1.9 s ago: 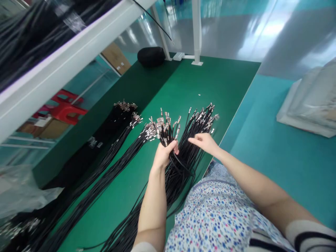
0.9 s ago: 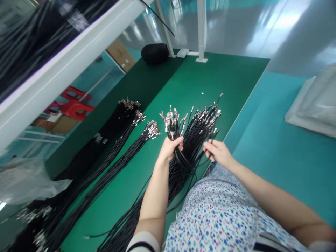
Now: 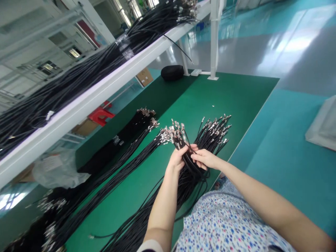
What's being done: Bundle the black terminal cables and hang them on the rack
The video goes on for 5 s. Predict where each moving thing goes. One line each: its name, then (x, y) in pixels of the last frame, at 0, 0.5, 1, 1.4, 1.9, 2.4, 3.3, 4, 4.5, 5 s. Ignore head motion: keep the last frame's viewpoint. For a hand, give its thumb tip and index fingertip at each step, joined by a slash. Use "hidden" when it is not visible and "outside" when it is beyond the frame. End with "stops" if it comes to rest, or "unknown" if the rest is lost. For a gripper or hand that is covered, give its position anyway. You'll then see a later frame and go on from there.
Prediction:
bundle of black terminal cables: (181, 146) (181, 142) (173, 140) (170, 141) (177, 140) (177, 143) (176, 141) (174, 142) (171, 140) (176, 144)
black terminal cable: hidden hidden hidden hidden hidden hidden hidden hidden (193, 140) (186, 146)
left hand: (188, 145)/(191, 145) (190, 144)/(189, 139) (180, 138)/(180, 138) (178, 139)/(178, 139) (185, 139)/(184, 139) (186, 142)/(185, 142) (184, 140)/(184, 143) (182, 140)/(182, 142) (179, 139)/(179, 141) (186, 145)/(185, 144)
right hand: (190, 156)/(194, 161) (189, 145)/(193, 157) (199, 145)/(202, 152) (210, 143)/(212, 147) (210, 141)/(211, 144) (207, 141)/(209, 145) (213, 139)/(214, 142) unknown

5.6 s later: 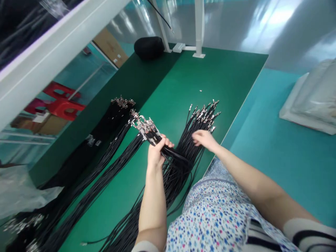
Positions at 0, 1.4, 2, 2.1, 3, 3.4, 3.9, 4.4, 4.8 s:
bundle of black terminal cables: (156, 141) (167, 148) (156, 141) (154, 140) (149, 144) (156, 149) (163, 143) (163, 136) (162, 135)
black terminal cable: hidden hidden (206, 142) (204, 142) (193, 133) (171, 145) hidden hidden hidden
left hand: (167, 139)/(165, 137) (179, 152)/(178, 145) (164, 139)/(164, 139) (164, 139)/(163, 139) (159, 141)/(159, 141) (168, 149)/(168, 144) (178, 150)/(174, 138) (175, 138)/(173, 137) (174, 137)/(172, 135)
right hand: (193, 138)/(192, 140) (177, 155)/(175, 156) (205, 141)/(206, 144) (204, 138)/(204, 142) (192, 131)/(193, 135) (172, 151)/(175, 155) (171, 143)/(180, 150) (210, 113)/(213, 115) (205, 111)/(209, 115)

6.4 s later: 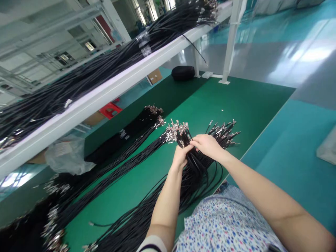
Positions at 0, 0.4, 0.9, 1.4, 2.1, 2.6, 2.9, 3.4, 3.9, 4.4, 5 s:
bundle of black terminal cables: (184, 142) (180, 145) (168, 141) (174, 143) (174, 145) (174, 146) (170, 145) (169, 144) (170, 143) (174, 144) (173, 146)
black terminal cable: hidden hidden (219, 148) (212, 148) (219, 157) (195, 158) (192, 155) hidden hidden hidden hidden
black terminal cable: hidden hidden hidden hidden hidden hidden hidden hidden (211, 146) (193, 158) hidden
left hand: (194, 145)/(193, 142) (191, 149)/(190, 148) (175, 147)/(174, 148) (183, 146)/(181, 147) (183, 149)/(181, 149) (184, 148)/(185, 145) (181, 147)/(181, 143) (177, 146)/(177, 142) (179, 145)/(178, 145) (184, 146)/(184, 144) (181, 149)/(181, 147)
right hand: (191, 142)/(196, 148) (188, 148)/(184, 143) (218, 147)/(219, 153) (211, 146)/(215, 152) (216, 154)/(218, 160) (197, 168)/(203, 173) (193, 160)/(197, 168) (202, 151)/(203, 156) (210, 145)/(212, 150) (195, 163)/(204, 166) (193, 157)/(198, 162)

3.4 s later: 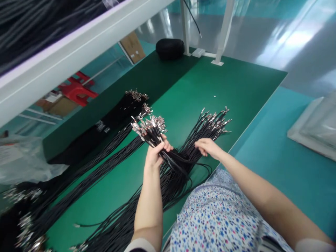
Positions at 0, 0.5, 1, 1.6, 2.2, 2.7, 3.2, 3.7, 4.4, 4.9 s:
bundle of black terminal cables: (156, 141) (158, 138) (163, 141) (162, 143) (158, 139) (158, 139) (163, 140) (162, 136) (172, 132) (171, 131)
black terminal cable: hidden (203, 136) (185, 153) hidden hidden hidden hidden hidden hidden hidden
black terminal cable: hidden hidden hidden hidden (192, 134) (193, 140) (179, 144) (177, 130) (182, 130) (183, 134)
left hand: (166, 143)/(166, 138) (169, 141)/(168, 140) (175, 143)/(175, 140) (172, 147)/(171, 143) (168, 141)/(169, 137) (168, 140)/(169, 140) (176, 143)/(178, 141) (172, 138)/(171, 135) (183, 133)/(182, 133) (183, 133)/(183, 134)
right hand: (194, 143)/(196, 148) (202, 135)/(204, 140) (188, 160)/(197, 161) (186, 152)/(190, 157) (189, 134)/(191, 136) (193, 146)/(200, 147) (181, 150)/(187, 153) (174, 134)/(179, 139) (181, 127)/(183, 131) (189, 127)/(184, 129)

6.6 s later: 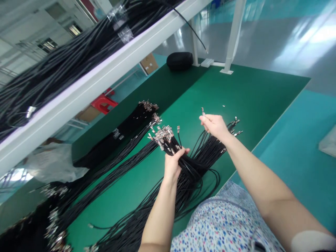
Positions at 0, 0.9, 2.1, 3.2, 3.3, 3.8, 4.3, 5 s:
bundle of black terminal cables: (172, 148) (170, 149) (162, 149) (164, 150) (163, 148) (164, 145) (162, 146) (166, 144)
black terminal cable: hidden (206, 143) (192, 136) (171, 143) (171, 141) hidden hidden hidden
black terminal cable: hidden hidden hidden (203, 131) (200, 131) (186, 132) (171, 145) (176, 139)
left hand: (186, 150)/(183, 148) (181, 152)/(179, 149) (171, 150)/(171, 148) (173, 153)/(173, 148) (173, 151)/(172, 147) (172, 143)/(173, 143) (169, 144)/(171, 144) (176, 145)/(175, 143)
right hand: (199, 119)/(202, 127) (202, 139)/(203, 144) (191, 137)/(193, 140) (202, 130)/(201, 132) unknown

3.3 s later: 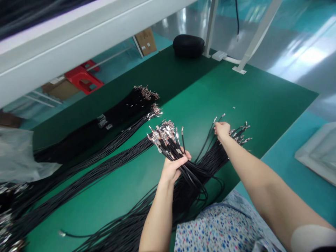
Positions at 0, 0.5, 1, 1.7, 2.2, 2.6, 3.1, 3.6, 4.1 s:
bundle of black terminal cables: (173, 153) (173, 149) (170, 149) (176, 148) (176, 149) (177, 154) (177, 153) (170, 147) (177, 155)
black terminal cable: (208, 133) (197, 134) (181, 149) (190, 144) hidden hidden hidden hidden hidden
black terminal cable: hidden hidden hidden hidden hidden (212, 145) (214, 138) (193, 137) (189, 152)
left hand: (187, 159)/(185, 153) (185, 149)/(183, 147) (181, 148)/(180, 147) (188, 150)/(186, 148) (188, 153)/(185, 147) (187, 160)/(185, 151) (190, 156)/(189, 155) (182, 150)/(181, 146) (192, 158)/(186, 148)

